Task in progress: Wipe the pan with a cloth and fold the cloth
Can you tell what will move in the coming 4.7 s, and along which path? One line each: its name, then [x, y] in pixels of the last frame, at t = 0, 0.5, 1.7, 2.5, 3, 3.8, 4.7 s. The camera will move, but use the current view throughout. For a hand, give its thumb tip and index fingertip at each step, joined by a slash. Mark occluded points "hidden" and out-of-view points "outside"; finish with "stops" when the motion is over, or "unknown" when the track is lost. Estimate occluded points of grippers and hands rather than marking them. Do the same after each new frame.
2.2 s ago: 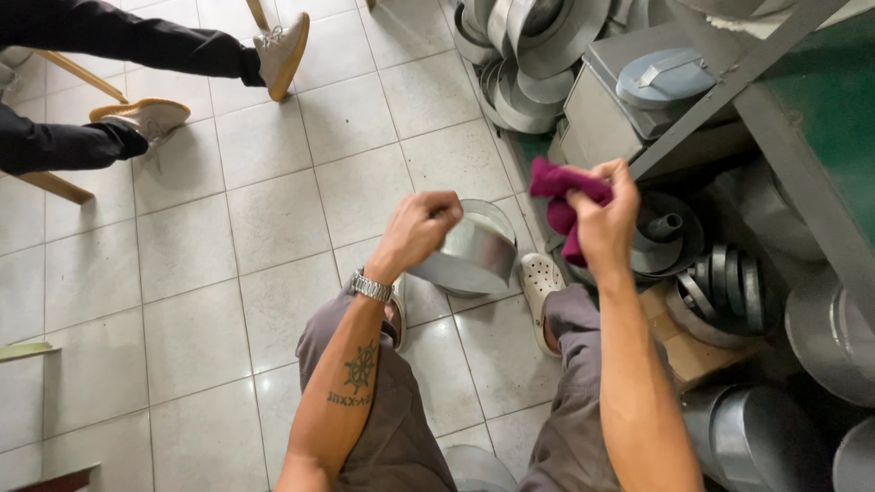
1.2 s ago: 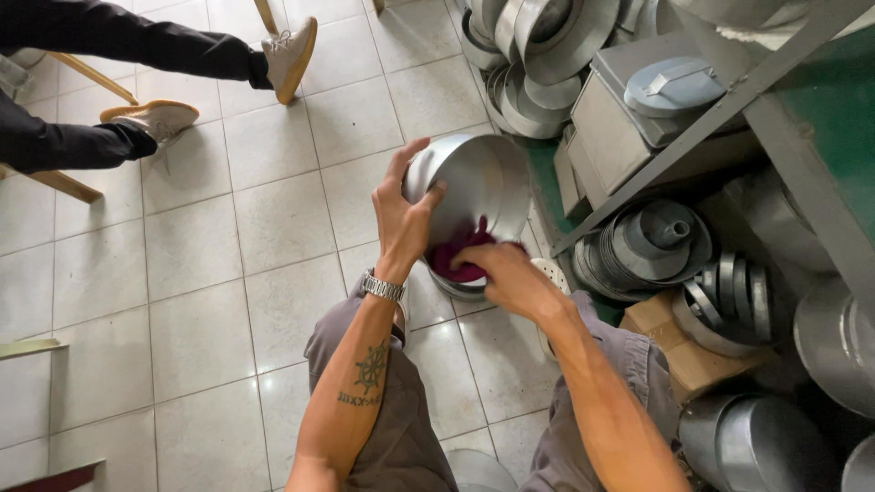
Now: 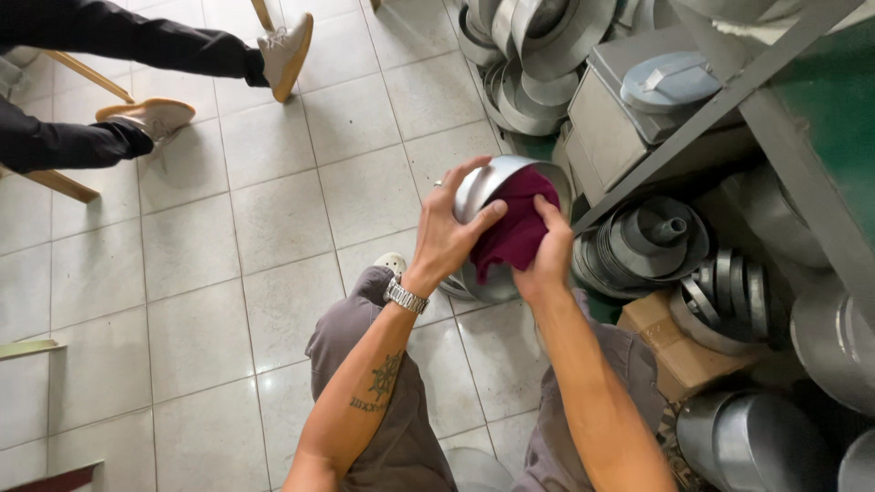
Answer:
round silver metal pan: [509, 212] [477, 193] [533, 169] [481, 191] [554, 196] [454, 177] [540, 213]
magenta cloth: [514, 221] [461, 252] [521, 217] [458, 286] [569, 227] [476, 229] [519, 206]
left hand: [514, 212]/[493, 161] [456, 174]/[431, 138] [513, 212]/[484, 150] [484, 205]/[453, 158] [549, 261]/[534, 193] [420, 167]/[387, 132] [502, 201]/[493, 155]
right hand: [535, 202]/[531, 197] [472, 280]/[442, 258] [491, 237]/[502, 243] [455, 279]/[433, 263] [598, 178]/[590, 182] [487, 273]/[451, 246] [522, 214]/[535, 194]

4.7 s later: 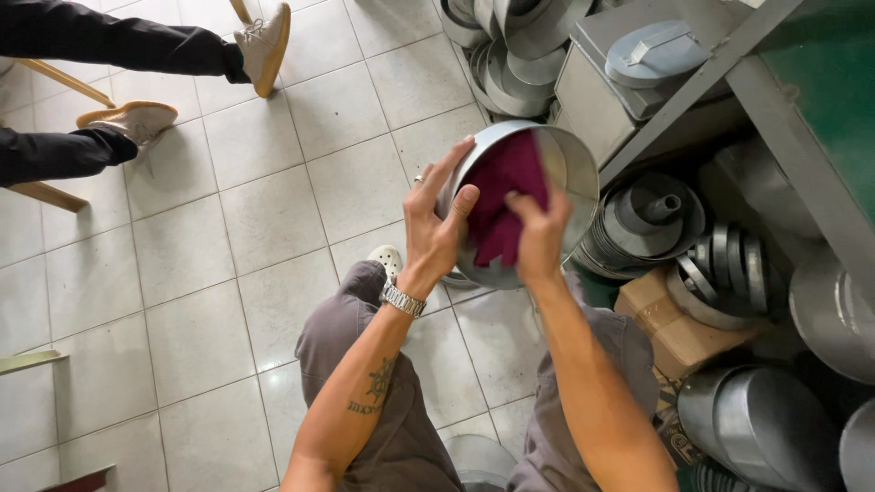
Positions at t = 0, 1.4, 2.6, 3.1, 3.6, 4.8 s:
round silver metal pan: [520, 202] [455, 198] [450, 209] [475, 199] [440, 172] [496, 204]
magenta cloth: [503, 194] [473, 197] [530, 167] [529, 161] [583, 170] [522, 156]
left hand: [479, 193]/[469, 144] [445, 183]/[425, 143] [453, 195]/[442, 204] [449, 227]/[455, 214] [424, 177]/[436, 174] [485, 209]/[481, 228]
right hand: [506, 203]/[519, 181] [470, 255]/[465, 248] [534, 189]/[531, 153] [540, 183]/[524, 156] [605, 165]/[612, 157] [561, 172]/[517, 146]

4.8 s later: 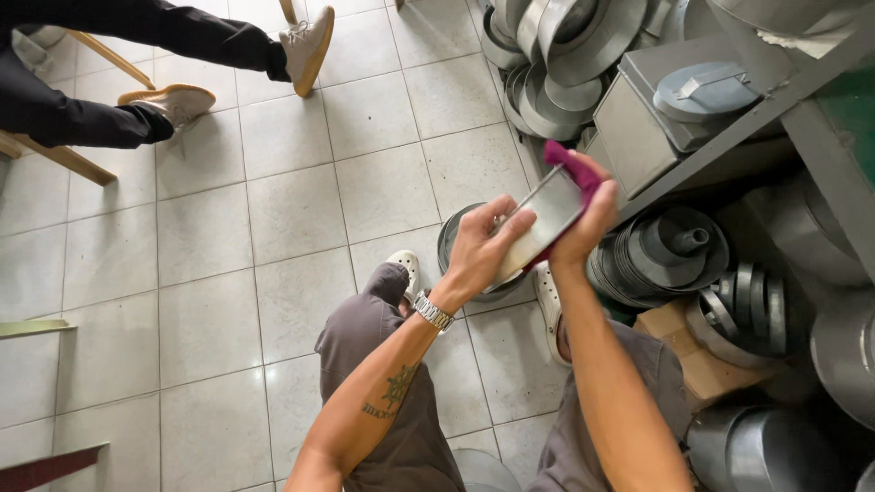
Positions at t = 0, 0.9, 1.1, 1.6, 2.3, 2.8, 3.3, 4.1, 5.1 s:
round silver metal pan: [543, 219] [549, 215] [516, 207] [469, 155] [561, 214] [566, 173] [535, 181] [511, 202] [523, 206]
magenta cloth: [574, 175] [546, 170] [562, 167] [479, 195] [594, 136] [525, 267] [541, 190] [556, 259] [520, 220]
left hand: [532, 222]/[524, 240] [522, 224]/[520, 249] [486, 218]/[510, 209] [428, 163]/[449, 183] [536, 253]/[543, 281] [535, 222]/[529, 249] [496, 210]/[514, 243] [486, 187]/[483, 158] [495, 180]/[480, 146]
right hand: [613, 193]/[569, 165] [607, 181]/[576, 174] [571, 186]/[568, 159] [473, 258]/[465, 217] [608, 171]/[612, 129] [627, 179]/[636, 141] [528, 237]/[522, 191] [541, 211]/[554, 222] [534, 231]/[537, 197]

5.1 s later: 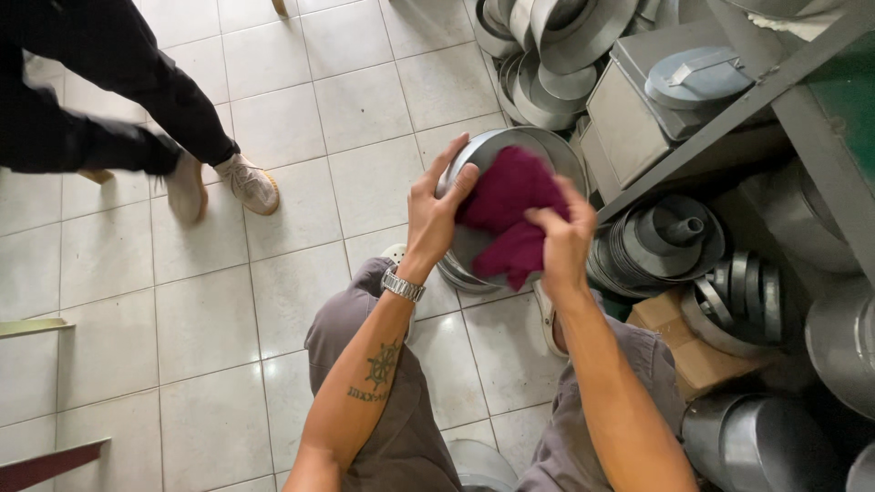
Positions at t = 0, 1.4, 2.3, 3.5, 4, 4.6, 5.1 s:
round silver metal pan: [513, 198] [480, 169] [474, 183] [496, 182] [490, 170] [502, 188] [492, 189]
magenta cloth: [511, 212] [507, 240] [470, 270] [551, 209] [508, 232] [506, 241] [551, 198]
left hand: [484, 171]/[469, 137] [430, 145]/[417, 128] [434, 172]/[425, 131] [475, 191]/[467, 128] [463, 185]/[455, 132] [476, 189]/[473, 139] [478, 169]/[464, 132]
right hand: [525, 223]/[528, 188] [501, 261]/[479, 238] [475, 276]/[475, 260] [581, 213]/[581, 191] [512, 233]/[521, 215] [499, 280]/[470, 261] [584, 202]/[579, 176]

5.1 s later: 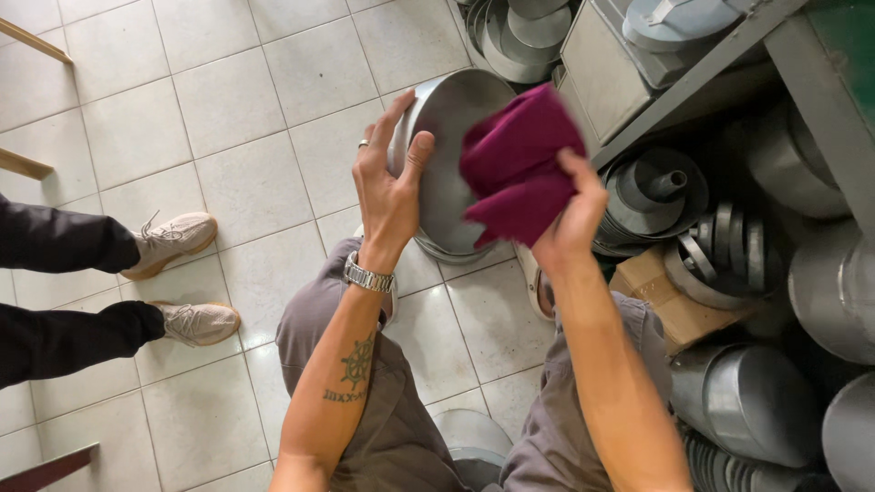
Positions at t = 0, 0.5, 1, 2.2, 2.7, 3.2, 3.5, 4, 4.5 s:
round silver metal pan: [454, 161] [452, 167] [480, 166] [496, 180] [489, 174] [455, 177] [456, 165] [443, 191] [466, 212]
magenta cloth: [522, 164] [543, 168] [452, 176] [484, 183] [463, 190] [471, 208] [478, 286] [490, 228] [548, 160]
left hand: [435, 140]/[416, 97] [426, 140]/[414, 102] [431, 138]/[425, 104] [469, 155]/[462, 116] [447, 149]/[443, 115] [448, 172]/[428, 120] [449, 158]/[427, 114] [419, 138]/[406, 124] [471, 193]/[464, 204]
right hand: [558, 167]/[551, 137] [542, 167]/[557, 153] [461, 236]/[415, 207] [493, 196]/[482, 148] [467, 209]/[451, 171] [496, 232]/[483, 223] [460, 267]/[436, 251] [489, 253]/[488, 237] [543, 175]/[555, 155]

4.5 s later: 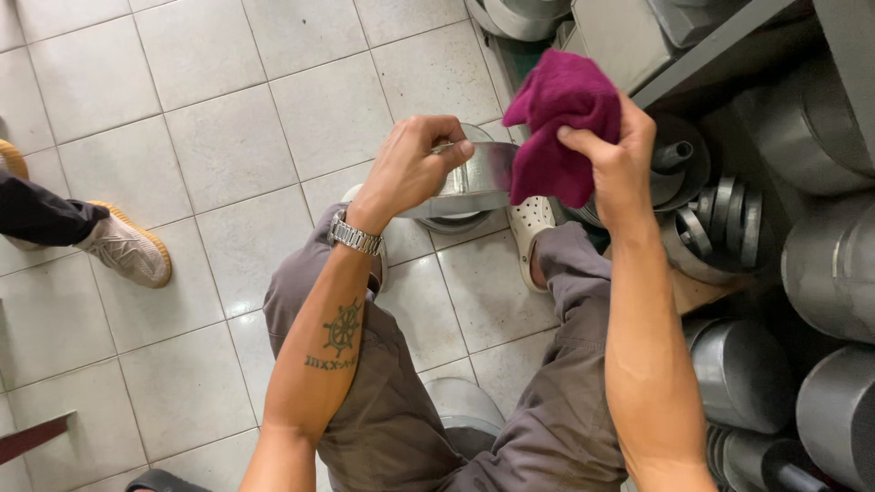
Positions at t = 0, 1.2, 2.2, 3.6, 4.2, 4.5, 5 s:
round silver metal pan: [469, 178] [436, 167] [450, 156] [453, 164] [424, 142] [393, 156] [391, 165]
magenta cloth: [561, 123] [482, 124] [489, 169] [513, 161] [465, 128] [452, 121] [491, 137]
left hand: [475, 157]/[467, 169] [439, 128]/[443, 142] [493, 166]/[469, 147] [491, 176]/[470, 186] [452, 126]/[456, 123] [406, 105]/[403, 120] [406, 107]/[390, 136]
right hand: [554, 140]/[568, 117] [479, 177]/[469, 132] [489, 171]/[488, 114] [537, 141]/[547, 138] [483, 181]/[485, 158] [487, 170]/[506, 116] [570, 128]/[571, 125]

